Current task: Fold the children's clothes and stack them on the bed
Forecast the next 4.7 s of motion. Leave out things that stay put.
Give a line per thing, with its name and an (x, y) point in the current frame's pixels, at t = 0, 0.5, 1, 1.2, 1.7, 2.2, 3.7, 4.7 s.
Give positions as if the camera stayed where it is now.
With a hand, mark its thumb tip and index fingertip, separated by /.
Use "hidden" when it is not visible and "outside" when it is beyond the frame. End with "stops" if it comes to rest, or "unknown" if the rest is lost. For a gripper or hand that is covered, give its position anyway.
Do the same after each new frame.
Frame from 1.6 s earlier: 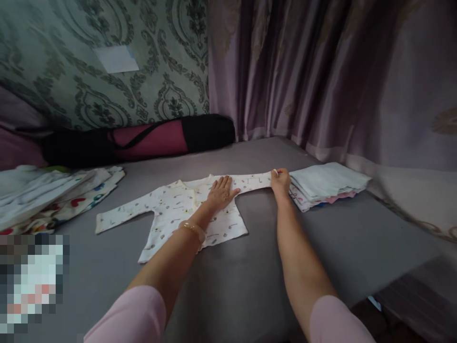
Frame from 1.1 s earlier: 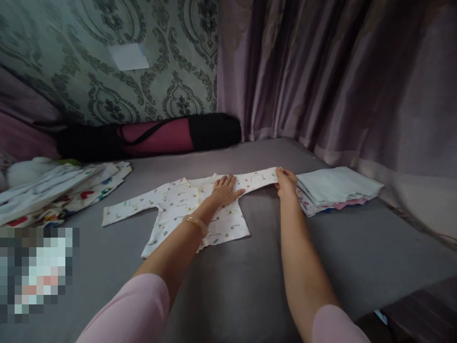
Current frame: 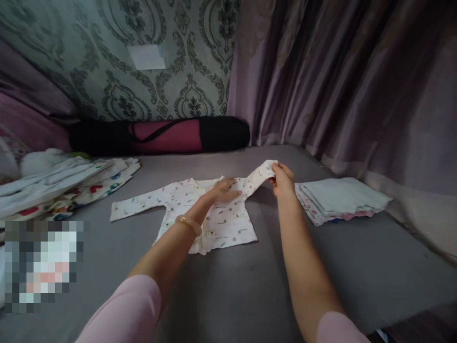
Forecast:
left hand: (240, 192)/(237, 181) (248, 203)/(242, 180) (224, 175)/(223, 179) (198, 172)/(210, 182) (203, 186)/(206, 180) (201, 188)/(204, 183) (204, 181)/(204, 175) (116, 204)/(114, 203)
right hand: (271, 163)/(272, 163) (259, 158)/(259, 156) unknown

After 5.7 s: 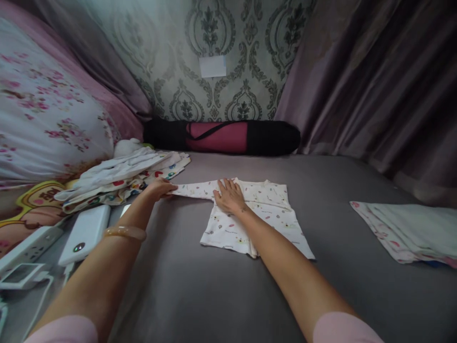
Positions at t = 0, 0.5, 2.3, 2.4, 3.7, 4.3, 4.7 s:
right hand: (215, 192)/(220, 181) (233, 177)/(228, 177) (270, 188)/(265, 182) (275, 185)/(270, 178) (261, 197)/(255, 186) (266, 192)/(270, 184) (241, 194)/(239, 182)

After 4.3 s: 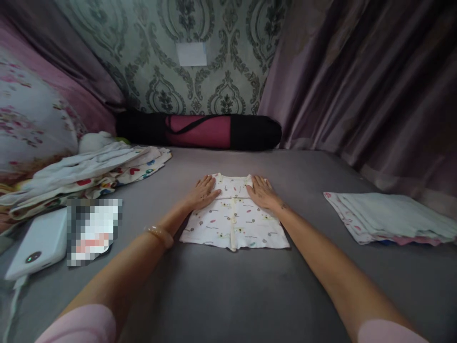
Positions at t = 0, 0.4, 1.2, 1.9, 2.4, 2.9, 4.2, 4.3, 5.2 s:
white patterned baby shirt: (233, 211) (233, 211) (233, 211) (233, 211) (233, 211) (234, 210) (234, 213) (235, 211) (234, 188)
left hand: (219, 188)/(214, 177) (194, 191)/(195, 184) unknown
right hand: (248, 186)/(252, 177) (223, 188)/(222, 176) (199, 185)/(203, 175) (249, 224)/(245, 206) (255, 226)/(249, 211) (278, 230)/(277, 226) (287, 237)/(267, 233) (286, 233)/(269, 229) (272, 179)/(269, 179)

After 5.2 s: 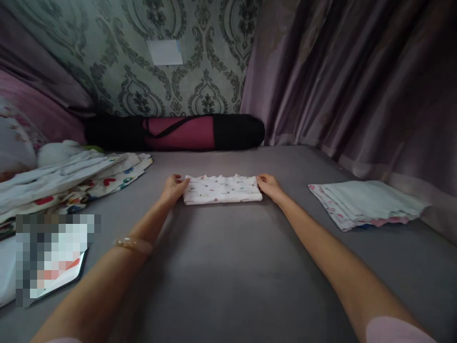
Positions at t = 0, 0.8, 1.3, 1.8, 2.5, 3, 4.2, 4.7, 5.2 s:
white patterned baby shirt: (222, 190) (222, 189) (223, 190) (220, 189) (226, 221) stops
right hand: (259, 177)/(257, 177) (222, 194)/(218, 182) (258, 181)/(256, 187) (247, 186)/(249, 185) (262, 219)/(264, 226) (238, 230)/(229, 215) (222, 226)/(220, 208) (222, 225)/(220, 208) (242, 225)/(237, 207)

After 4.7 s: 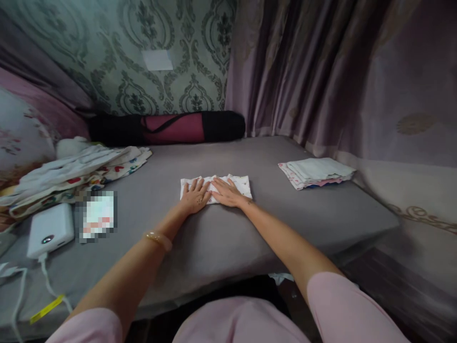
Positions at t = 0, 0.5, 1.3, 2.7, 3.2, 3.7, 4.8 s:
left hand: (210, 193)/(209, 183) (223, 192)/(222, 182) (202, 190)/(197, 181) (203, 191)/(199, 180) (196, 183)/(195, 180) (194, 175)/(194, 175) (212, 187)/(215, 181)
right hand: (214, 191)/(212, 181) (228, 190)/(225, 180) (233, 187)/(235, 177) (229, 188)/(227, 180) (240, 181)/(239, 177) (242, 175)/(242, 175) (219, 188)/(216, 179)

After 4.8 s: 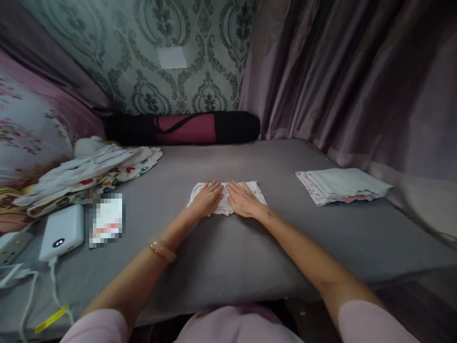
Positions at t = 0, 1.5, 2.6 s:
left hand: (222, 196)/(224, 188) (192, 183)/(195, 180) (183, 181)/(185, 181)
right hand: (229, 198)/(226, 187) (229, 189)/(228, 179) (199, 194)/(204, 184)

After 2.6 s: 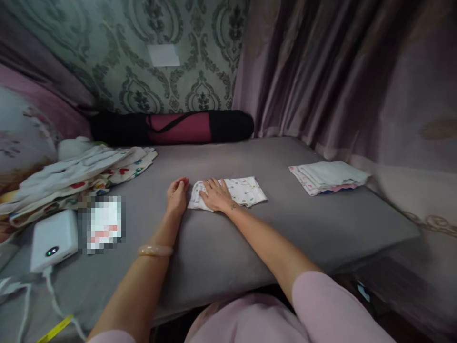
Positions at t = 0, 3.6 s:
left hand: (184, 180)/(185, 179) (224, 174)/(216, 167)
right hand: (200, 191)/(204, 181) (262, 183)/(263, 182)

